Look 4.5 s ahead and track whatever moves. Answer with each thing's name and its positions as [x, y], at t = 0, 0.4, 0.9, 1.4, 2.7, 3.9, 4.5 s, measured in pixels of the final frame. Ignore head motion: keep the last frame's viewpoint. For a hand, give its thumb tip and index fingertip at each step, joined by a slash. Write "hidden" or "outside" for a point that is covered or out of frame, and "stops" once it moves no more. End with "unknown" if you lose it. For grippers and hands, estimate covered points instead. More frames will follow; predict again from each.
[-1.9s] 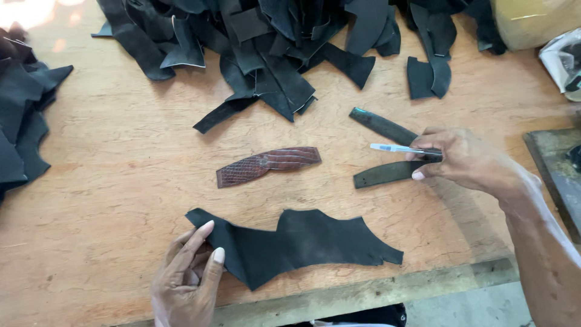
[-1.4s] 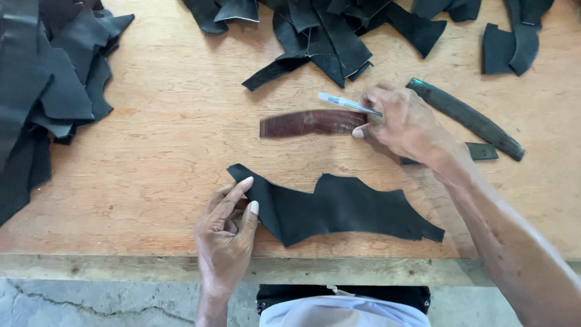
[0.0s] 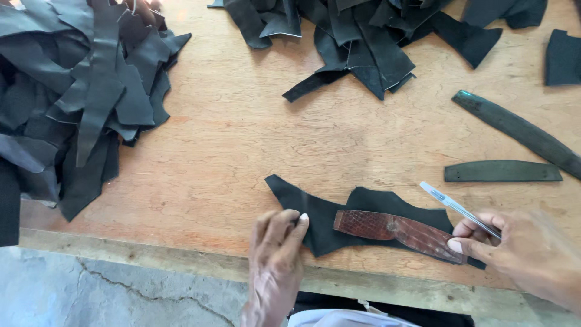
black leather scrap: [368, 213] [367, 209] [372, 215] [366, 214] [385, 221] [387, 210] [368, 215]
red-brown crocodile-pattern template: [398, 230] [395, 225] [400, 235] [399, 231] [379, 212] [410, 233] [391, 208]
clear ballpoint pen: [460, 210] [492, 215] [496, 233] [498, 230] [495, 234] [474, 219] [384, 200]
left hand: [295, 236]/[306, 215] [339, 253]/[346, 224] [338, 255]/[344, 230] [334, 257]/[320, 218] [372, 234]/[368, 228] [375, 252]/[373, 224] [333, 221]/[332, 195]
right hand: [449, 246]/[466, 243] [471, 246]/[476, 234] [470, 250]/[489, 245] [472, 251]/[485, 246] [476, 259]/[487, 253] [466, 242]/[463, 235] [391, 230]/[405, 196]

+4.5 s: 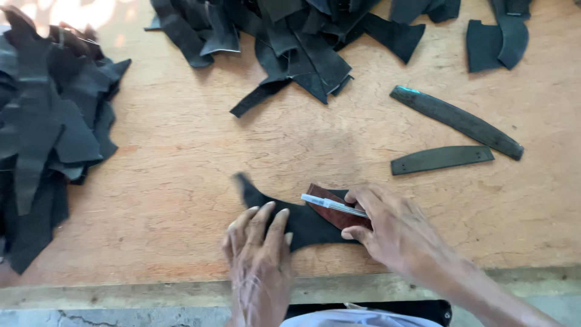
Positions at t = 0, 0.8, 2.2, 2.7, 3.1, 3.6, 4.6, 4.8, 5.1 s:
black leather scrap: [322, 224] [341, 214] [326, 207] [326, 207] [327, 210] [322, 209] stops
red-brown crocodile-pattern template: [345, 213] [357, 220] [348, 222] [343, 214] stops
short dark green template: [441, 158] [441, 158] [441, 158] [441, 158] [441, 158] [433, 152] [246, 197] [256, 197] [260, 198]
clear ballpoint pen: [338, 206] [446, 199] [436, 214] [433, 210] [443, 207] [430, 137] [235, 153] [241, 152] [244, 154]
left hand: [290, 235]/[285, 209] [333, 238]/[340, 210] [287, 240]/[269, 197] [283, 238]/[266, 200] [260, 231]/[247, 201] [253, 232]/[236, 198] [247, 236]/[226, 202] stops
right hand: [346, 236]/[357, 199] [409, 229]/[412, 219] [415, 233]/[416, 231] [413, 238]/[421, 223] [418, 240]/[426, 223] [433, 163]/[440, 143] [249, 190]/[255, 183] [254, 188]/[257, 179] [260, 188]/[265, 180]

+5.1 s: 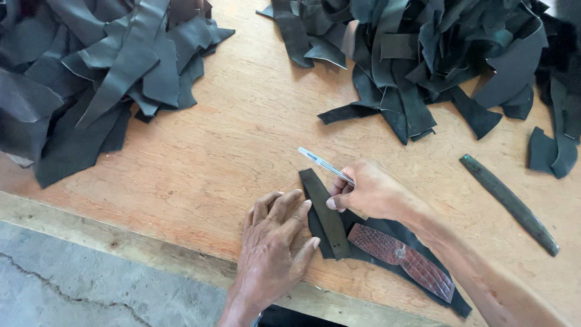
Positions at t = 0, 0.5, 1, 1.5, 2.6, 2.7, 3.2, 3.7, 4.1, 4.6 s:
red-brown crocodile-pattern template: [403, 255] [403, 255] [399, 206] [423, 179] stops
short dark green template: [325, 213] [338, 192] [357, 171] stops
long dark green template: [511, 203] [511, 203] [511, 203] [522, 207] [386, 263] [384, 264] [382, 257] [387, 264] [385, 262] [385, 253]
clear ballpoint pen: [329, 168] [345, 147] [399, 196] [546, 186] [467, 243] [475, 269] [465, 269] [467, 281] [466, 277] [455, 242]
left hand: [315, 245]/[307, 203] [313, 244]/[308, 198] [312, 249]/[327, 217] [314, 245]/[325, 219] [388, 316]/[393, 275] [389, 318]/[395, 278] [386, 319]/[394, 274] [385, 320]/[395, 276] [386, 317]/[394, 274] [331, 245]/[347, 222]
right hand: [332, 204]/[337, 199] [347, 184]/[352, 184] [415, 231]/[414, 208] [523, 217]/[542, 212] [450, 272]/[448, 267] [455, 290]/[460, 292] [452, 287]/[454, 299] [447, 305]/[453, 297] [446, 296]/[453, 296] [442, 268]/[445, 261]

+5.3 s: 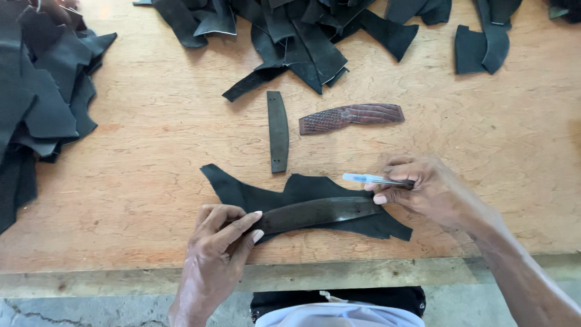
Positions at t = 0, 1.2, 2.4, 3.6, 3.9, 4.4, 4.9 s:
clear ballpoint pen: [379, 181] [380, 179] [378, 175] [374, 177] [376, 175] [370, 174] [429, 102]
left hand: [259, 235]/[260, 213] [243, 226]/[247, 208] [325, 265]/[313, 216] [330, 271]/[301, 217] [316, 265]/[269, 211] [333, 274]/[328, 218] [336, 271]/[326, 216]
right hand: [374, 203]/[368, 192] [375, 208]/[369, 193] [381, 193]/[370, 186] [369, 204]/[367, 191] [371, 205]/[372, 192] [369, 197]/[363, 186] [396, 128]/[366, 146]

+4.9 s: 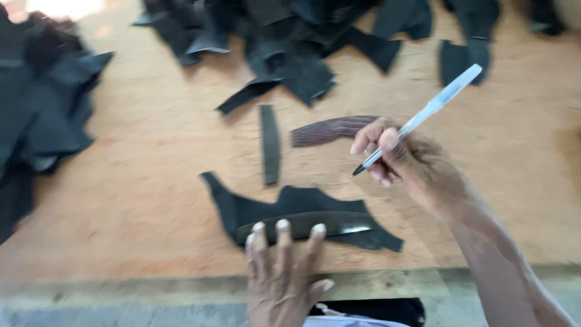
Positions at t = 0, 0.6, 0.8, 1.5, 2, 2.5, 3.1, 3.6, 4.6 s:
clear ballpoint pen: [418, 119] [221, 203] [224, 205] [238, 194] [304, 189] [406, 199] [415, 199] [415, 200] [394, 242]
left hand: [332, 284]/[321, 229] [336, 275]/[319, 222] [338, 272]/[319, 221] [336, 272]/[325, 223] [330, 275]/[322, 217] [333, 280]/[325, 216] [330, 294]/[334, 221] [318, 298]/[333, 227] [283, 232]/[338, 217]
right hand: [387, 144]/[359, 161] [207, 233]/[215, 223] [209, 232]/[215, 223] [225, 217]/[226, 213] [292, 207]/[283, 198] [378, 216]/[377, 208] [383, 213]/[383, 209] [388, 218]/[387, 214] [361, 246]/[355, 227]

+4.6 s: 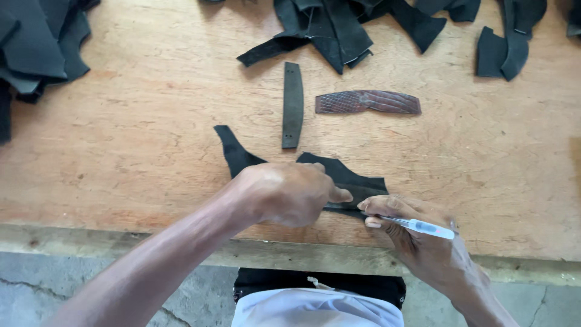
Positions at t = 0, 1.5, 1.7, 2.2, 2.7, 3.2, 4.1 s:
long dark green template: [327, 191] [311, 196] [309, 196] [305, 196] [304, 199] [315, 199] [327, 182]
clear ballpoint pen: [409, 224] [326, 228] [316, 228] [367, 224] [423, 213] [447, 209] [355, 174]
left hand: [297, 202]/[353, 194] [289, 202]/[336, 199] [288, 204]/[340, 198] [289, 189]/[345, 194] [280, 189]/[346, 191] [284, 193]/[349, 194] [252, 164]/[231, 117]
right hand: [374, 225]/[369, 206] [287, 220]/[278, 211] [284, 220]/[273, 213] [330, 220]/[322, 205] [387, 215]/[379, 206] [410, 215]/[403, 209] [361, 198]/[373, 170]

